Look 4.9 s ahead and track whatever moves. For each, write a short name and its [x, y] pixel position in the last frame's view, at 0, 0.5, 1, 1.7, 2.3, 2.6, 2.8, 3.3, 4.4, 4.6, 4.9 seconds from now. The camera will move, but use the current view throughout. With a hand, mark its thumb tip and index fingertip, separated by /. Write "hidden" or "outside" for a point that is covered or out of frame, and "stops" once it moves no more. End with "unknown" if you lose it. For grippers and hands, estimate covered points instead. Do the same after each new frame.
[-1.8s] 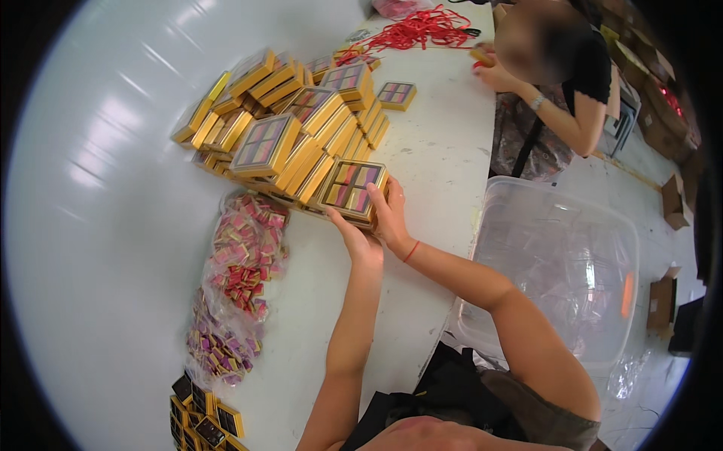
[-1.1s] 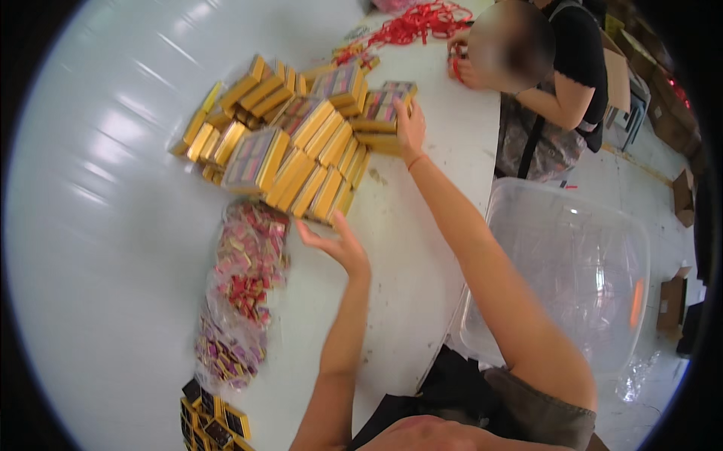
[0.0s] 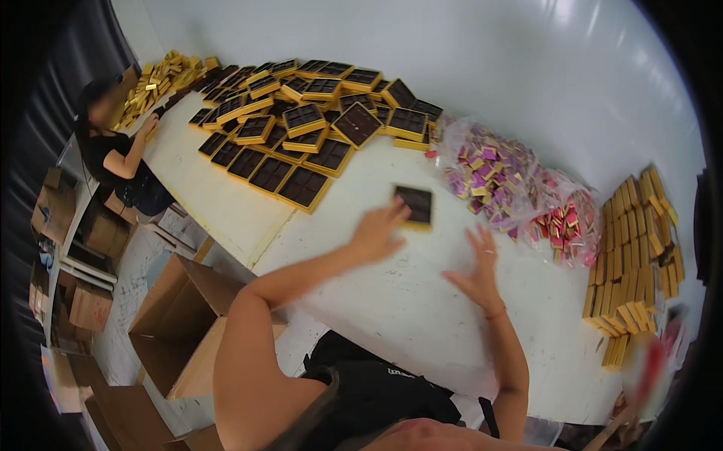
gold box with brown tray: [412, 206] [452, 271] [479, 335] [480, 333] [524, 338] stops
gold box with brown tray: [304, 188] [331, 207] [442, 313] [495, 317] stops
gold box with brown tray: [271, 175] [271, 175] [271, 175] [341, 257] [403, 291] [464, 293] stops
gold box with brown tray: [245, 163] [245, 163] [245, 163] [303, 224] [337, 240] [337, 240] [333, 244] [391, 283] [417, 273] stops
purple and gold wrapped chocolate: hidden hidden hidden hidden hidden hidden hidden hidden [421, 237] [415, 252] [415, 249]
purple and gold wrapped chocolate: hidden hidden hidden hidden hidden hidden hidden hidden [464, 217] [424, 277] [419, 283]
left hand: [399, 244]/[404, 210] [333, 237]/[321, 233] [412, 312]/[426, 290] [325, 261]/[316, 239] [377, 275]/[400, 270] [380, 267]/[387, 245] [326, 268]/[322, 231] [382, 320]/[401, 278] [422, 232]/[429, 229] [413, 247]/[422, 243] [411, 245]/[425, 238]
right hand: [454, 273]/[474, 235] [444, 311]/[466, 267] [473, 365]/[489, 325] [449, 361]/[487, 323] [462, 357]/[481, 326] [464, 366]/[493, 326] [456, 364]/[488, 324] [466, 355]/[489, 321] [467, 225]/[467, 216] [429, 287]/[424, 273] [421, 306]/[418, 285]

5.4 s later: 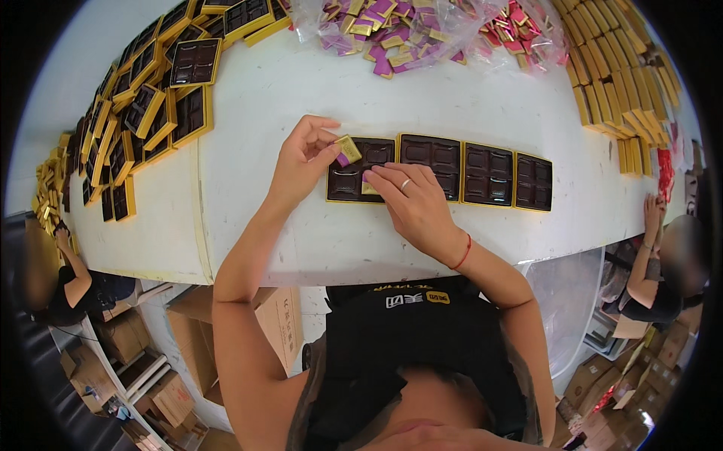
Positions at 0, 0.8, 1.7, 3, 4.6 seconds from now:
purple and gold wrapped chocolate: hidden hidden hidden [403, 141] [410, 156]
purple and gold wrapped chocolate: hidden hidden hidden [477, 171] [439, 177]
left hand: [336, 145]/[338, 129] [332, 151]/[349, 145] [369, 89]/[366, 67] [409, 150]/[410, 127] [404, 180]/[417, 143]
right hand: [389, 195]/[372, 175] [385, 202]/[372, 183] [399, 64]/[395, 59] [477, 176]/[476, 151] [447, 182]/[440, 170]

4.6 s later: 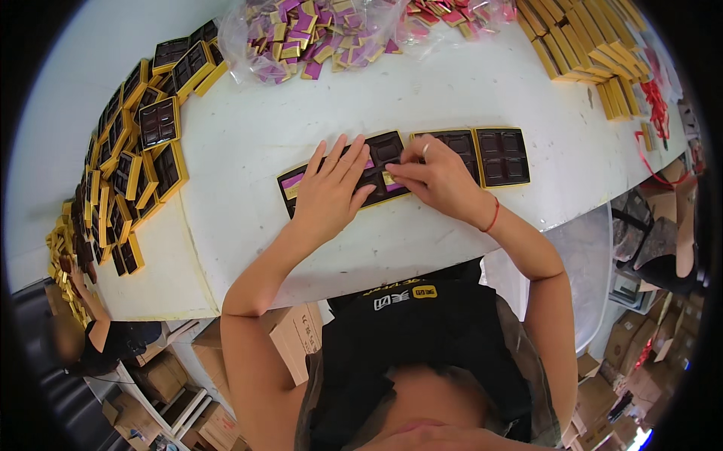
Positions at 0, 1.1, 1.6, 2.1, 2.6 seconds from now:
purple and gold wrapped chocolate: hidden [313, 82] [391, 121] [424, 145] [438, 158]
purple and gold wrapped chocolate: hidden [438, 138] [472, 167] [456, 172] [453, 183]
left hand: [364, 187]/[366, 148] [347, 116]/[342, 96] [376, 107]/[383, 99] [412, 140]/[406, 133] [429, 171]/[432, 163]
right hand: [404, 179]/[392, 170] [443, 137]/[431, 113] [476, 172]/[470, 164] [463, 170]/[461, 163] [455, 213]/[459, 181]

